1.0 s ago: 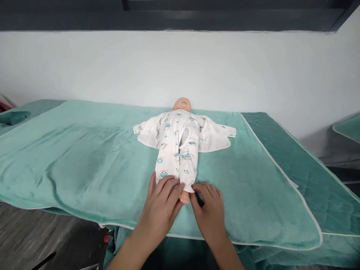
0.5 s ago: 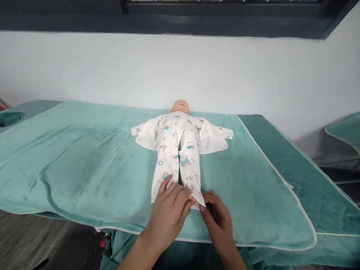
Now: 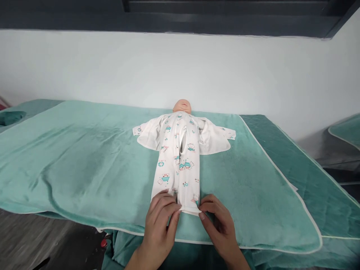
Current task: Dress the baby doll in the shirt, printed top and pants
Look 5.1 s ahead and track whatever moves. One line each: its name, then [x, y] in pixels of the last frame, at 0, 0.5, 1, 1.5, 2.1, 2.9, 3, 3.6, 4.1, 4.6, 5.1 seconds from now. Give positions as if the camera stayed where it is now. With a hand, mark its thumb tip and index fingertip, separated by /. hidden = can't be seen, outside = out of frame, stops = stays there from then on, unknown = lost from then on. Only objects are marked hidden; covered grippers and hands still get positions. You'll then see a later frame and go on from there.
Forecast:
left hand: [175, 209]/[182, 208] [165, 204]/[169, 197] [161, 211]/[166, 211] [159, 157]/[165, 151] [169, 154]/[172, 149] [164, 154]/[163, 159] [162, 154]/[162, 159] [147, 150]/[152, 149] stops
right hand: [201, 211]/[200, 215] [194, 210]/[199, 216] [194, 208]/[197, 214] [201, 158]/[194, 153] [199, 157]/[197, 159] [201, 161]/[195, 165] [203, 161]/[198, 166] [222, 146]/[228, 144] [192, 141]/[196, 143] [183, 121]/[184, 115] [186, 126]/[191, 130]

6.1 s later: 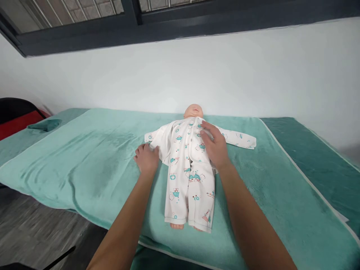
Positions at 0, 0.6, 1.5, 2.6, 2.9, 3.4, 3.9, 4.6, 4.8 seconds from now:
left hand: [155, 147]/[150, 144] [167, 136]/[166, 137] [171, 158]/[172, 165] [191, 116]/[194, 118] [191, 120]/[193, 119] [191, 112]/[192, 114] [194, 114]/[194, 115] [196, 115]/[193, 114] [194, 118]/[193, 114]
right hand: [201, 132]/[198, 126] [199, 131]/[197, 123] [198, 132]/[196, 125] [200, 129]/[200, 123] [193, 118]/[196, 121] [199, 120]/[200, 122] [197, 117]/[195, 117] [194, 121]/[194, 119] [193, 122]/[194, 118]

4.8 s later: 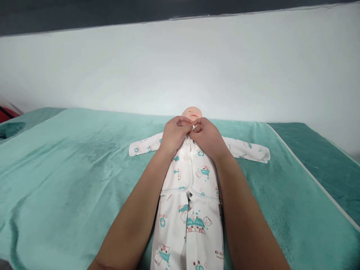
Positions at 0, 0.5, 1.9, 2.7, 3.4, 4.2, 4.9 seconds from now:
left hand: [193, 126]/[190, 121] [192, 128]/[190, 121] [191, 144]/[190, 143] [191, 140]/[190, 142] [195, 142]/[193, 137] [191, 150]/[190, 151] [191, 166]/[188, 166]
right hand: [191, 132]/[192, 126] [189, 132]/[191, 119] [196, 144]/[195, 146] [195, 144]/[194, 141] [192, 149]/[189, 143] [198, 157]/[202, 160] [202, 167]/[205, 167]

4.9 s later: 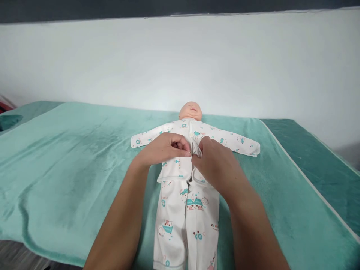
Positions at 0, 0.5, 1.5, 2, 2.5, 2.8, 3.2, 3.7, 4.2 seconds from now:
left hand: [191, 154]/[188, 154] [193, 151]/[191, 150] [192, 151]/[191, 147] [193, 152]/[191, 148] [193, 154]/[189, 148] [190, 158]/[188, 152] [191, 157]/[189, 158] [183, 125]/[189, 120] [190, 128]/[194, 120]
right hand: [200, 156]/[203, 154] [193, 145]/[205, 160] [193, 146]/[197, 156] [192, 159]/[194, 153] [191, 159]/[194, 154] [189, 158]/[194, 153] [198, 141]/[199, 143] [196, 137]/[192, 127] [192, 132]/[189, 124]

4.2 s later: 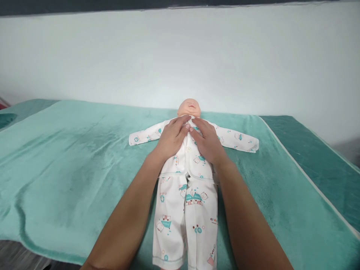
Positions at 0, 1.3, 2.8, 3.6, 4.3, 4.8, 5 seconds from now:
left hand: [189, 124]/[193, 117] [186, 124]/[189, 119] [136, 136]/[135, 130] [139, 154]/[137, 142] [168, 258]/[165, 240] [161, 262]/[156, 261] [163, 260]/[155, 260]
right hand: [191, 128]/[188, 120] [193, 125]/[191, 117] [251, 148]/[253, 138] [210, 175]/[205, 156] [186, 268]/[180, 256] outside outside/[199, 260]

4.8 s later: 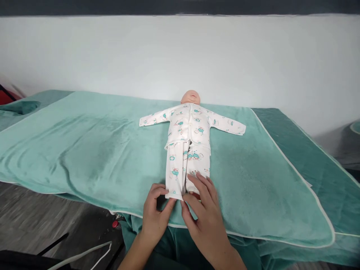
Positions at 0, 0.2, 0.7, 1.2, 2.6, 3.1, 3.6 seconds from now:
left hand: [172, 196]/[169, 192] [173, 196]/[168, 194] [172, 193]/[168, 189] [191, 194]/[200, 184] [170, 206]/[177, 199] [172, 131]/[173, 126] [169, 134]/[170, 130]
right hand: [189, 202]/[183, 199] [197, 198]/[198, 187] [209, 198]/[205, 199] [203, 197]/[203, 189] [210, 199]/[208, 198] unknown

